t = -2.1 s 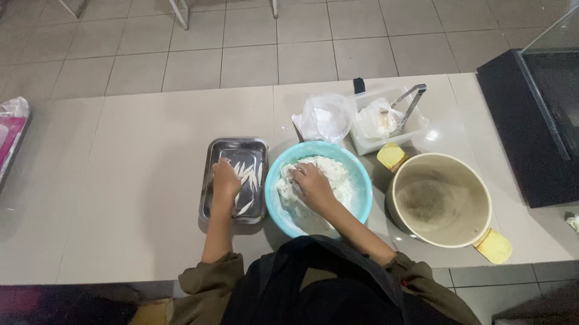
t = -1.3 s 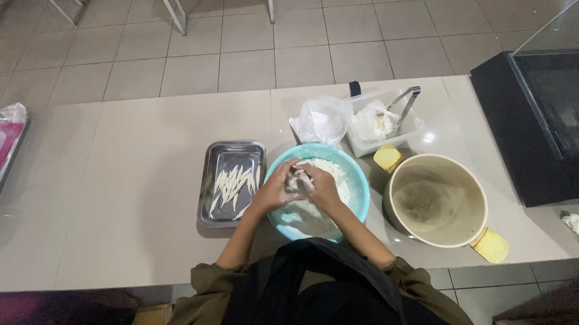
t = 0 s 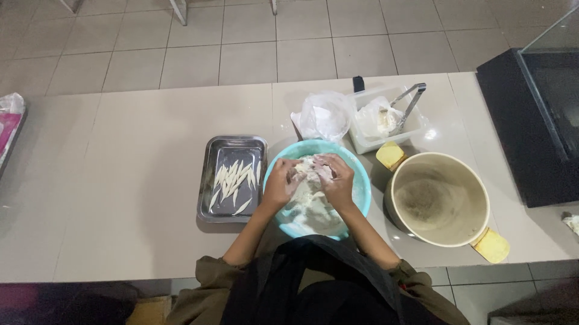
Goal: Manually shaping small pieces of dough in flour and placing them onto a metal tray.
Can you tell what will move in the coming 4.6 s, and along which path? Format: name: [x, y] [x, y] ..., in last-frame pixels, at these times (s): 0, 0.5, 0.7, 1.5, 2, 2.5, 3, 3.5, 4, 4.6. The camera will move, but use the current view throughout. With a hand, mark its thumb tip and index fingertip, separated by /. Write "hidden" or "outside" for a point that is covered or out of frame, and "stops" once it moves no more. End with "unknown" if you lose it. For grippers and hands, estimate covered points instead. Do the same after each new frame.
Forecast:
small white dough piece: [292, 174] [302, 175] [304, 177] [311, 184] [316, 189] hidden hidden hidden hidden hidden
left hand: [303, 173]/[302, 164] [294, 150]/[310, 144] [304, 161]/[328, 151] [291, 163]/[309, 143] [295, 160]/[329, 162] [244, 162]/[237, 154] [263, 162]/[260, 148] [305, 188]/[310, 159] [307, 185]/[310, 157] [303, 178]/[307, 167]
right hand: [316, 167]/[316, 159] [317, 180]/[312, 171] [316, 157]/[333, 130] [321, 152]/[331, 128] [319, 144]/[322, 122] [300, 185]/[294, 168] [307, 179]/[303, 172] [307, 172]/[306, 164] [310, 176]/[308, 169] [307, 175]/[307, 170]

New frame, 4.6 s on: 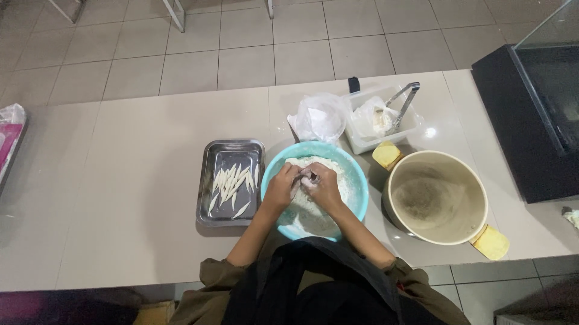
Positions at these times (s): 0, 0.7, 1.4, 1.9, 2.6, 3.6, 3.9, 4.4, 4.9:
small white dough piece: [300, 178] [301, 177] hidden hidden [288, 185] hidden hidden hidden hidden
left hand: [299, 181]/[302, 170] [292, 154]/[307, 148] [294, 167]/[311, 150] [290, 165]/[308, 146] [280, 160]/[295, 181] [292, 196]/[302, 159] [300, 194]/[303, 161] [299, 185]/[299, 165] [312, 202]/[310, 166]
right hand: [303, 178]/[303, 172] [320, 175]/[313, 164] [329, 157]/[335, 142] [321, 152]/[324, 131] [314, 161]/[313, 146] [293, 186]/[290, 169] [301, 181]/[295, 170] [305, 184]/[302, 165] [313, 190]/[306, 173]

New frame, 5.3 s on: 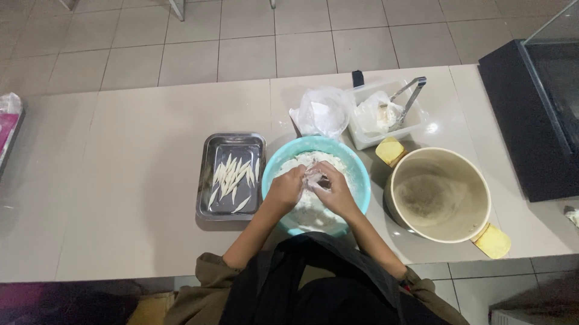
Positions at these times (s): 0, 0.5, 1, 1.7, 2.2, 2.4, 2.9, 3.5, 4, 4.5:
small white dough piece: [309, 180] [318, 183] [292, 171] [293, 172] [291, 163] [290, 164] [300, 168] [313, 173] [296, 176] [307, 177]
left hand: [302, 181]/[303, 171] [314, 196]/[310, 180] [294, 162]/[298, 174] [287, 158]/[296, 170] [296, 157]/[301, 159] [301, 161]/[299, 150] [299, 163]/[298, 154] [310, 164]/[316, 158] [304, 170]/[310, 172] [311, 175]/[309, 161]
right hand: [312, 186]/[310, 175] [315, 189]/[314, 181] [330, 176]/[331, 172] [308, 187]/[309, 182] [323, 171]/[317, 163] [313, 179]/[307, 177] [327, 172]/[315, 169] [315, 182]/[318, 172] [315, 185]/[315, 179] [318, 185]/[309, 170]

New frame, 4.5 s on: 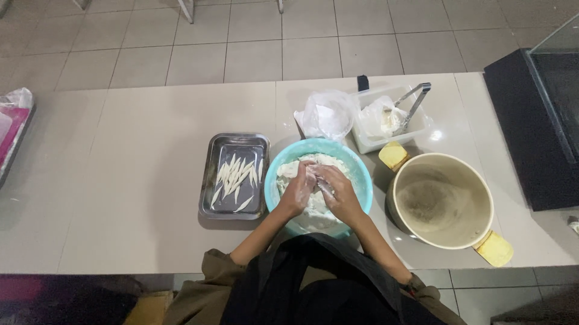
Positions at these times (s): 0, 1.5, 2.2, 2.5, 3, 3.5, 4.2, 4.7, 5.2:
left hand: [314, 177]/[313, 163] [306, 169]/[313, 150] [304, 154]/[319, 144] [284, 147]/[302, 142] [286, 154]/[298, 138] [305, 171]/[323, 141] [248, 161]/[238, 152] [282, 174]/[289, 158] [289, 188]/[299, 169]
right hand: [321, 186]/[313, 172] [348, 176]/[336, 165] [322, 176]/[327, 158] [307, 182]/[314, 154] [316, 177]/[322, 153] [305, 173]/[302, 147] [305, 189]/[296, 172] [301, 193]/[293, 175] [304, 190]/[298, 177]

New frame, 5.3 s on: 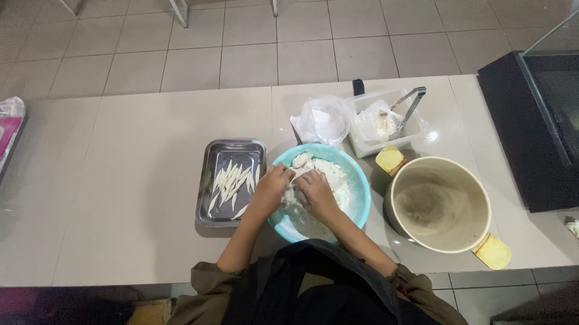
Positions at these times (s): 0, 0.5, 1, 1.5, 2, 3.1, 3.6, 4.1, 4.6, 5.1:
small white dough piece: hidden [303, 182] [305, 182] [309, 185] [310, 185] [311, 182] hidden hidden hidden [268, 176]
left hand: [284, 187]/[293, 174] [300, 187]/[302, 173] [302, 187]/[306, 169] [304, 189]/[310, 172] [306, 187]/[311, 177] [308, 156]/[324, 152] [288, 159]/[306, 137] [285, 166]/[302, 144] [290, 169]/[312, 147] [262, 154]/[278, 164]
right hand: [300, 195]/[294, 182] [314, 186]/[308, 176] [316, 181]/[311, 171] [314, 179]/[312, 180] [313, 184]/[313, 181] [316, 183]/[317, 178] [316, 174]/[321, 146] [315, 181]/[318, 151] [303, 176]/[300, 145] [304, 184]/[303, 168]

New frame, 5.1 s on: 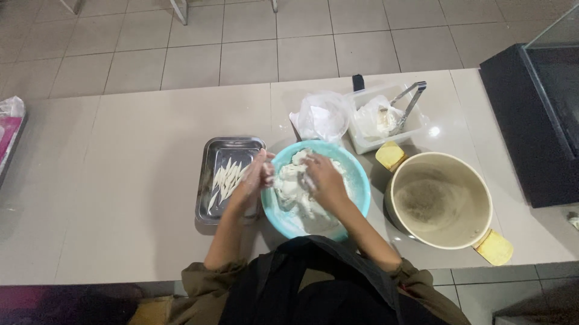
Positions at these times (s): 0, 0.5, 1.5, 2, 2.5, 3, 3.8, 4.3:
left hand: [260, 151]/[276, 161] [252, 164]/[245, 154] [299, 180]/[301, 172] [303, 180]/[304, 168] [301, 152]/[320, 145] [301, 158]/[320, 145] [293, 166]/[308, 146] [296, 162]/[320, 166]
right hand: [302, 181]/[301, 164] [301, 182]/[297, 174] [311, 183]/[307, 174] [326, 173]/[320, 164] [310, 181]/[307, 174] [318, 181]/[319, 143] [309, 155]/[322, 127] [320, 152]/[320, 136]

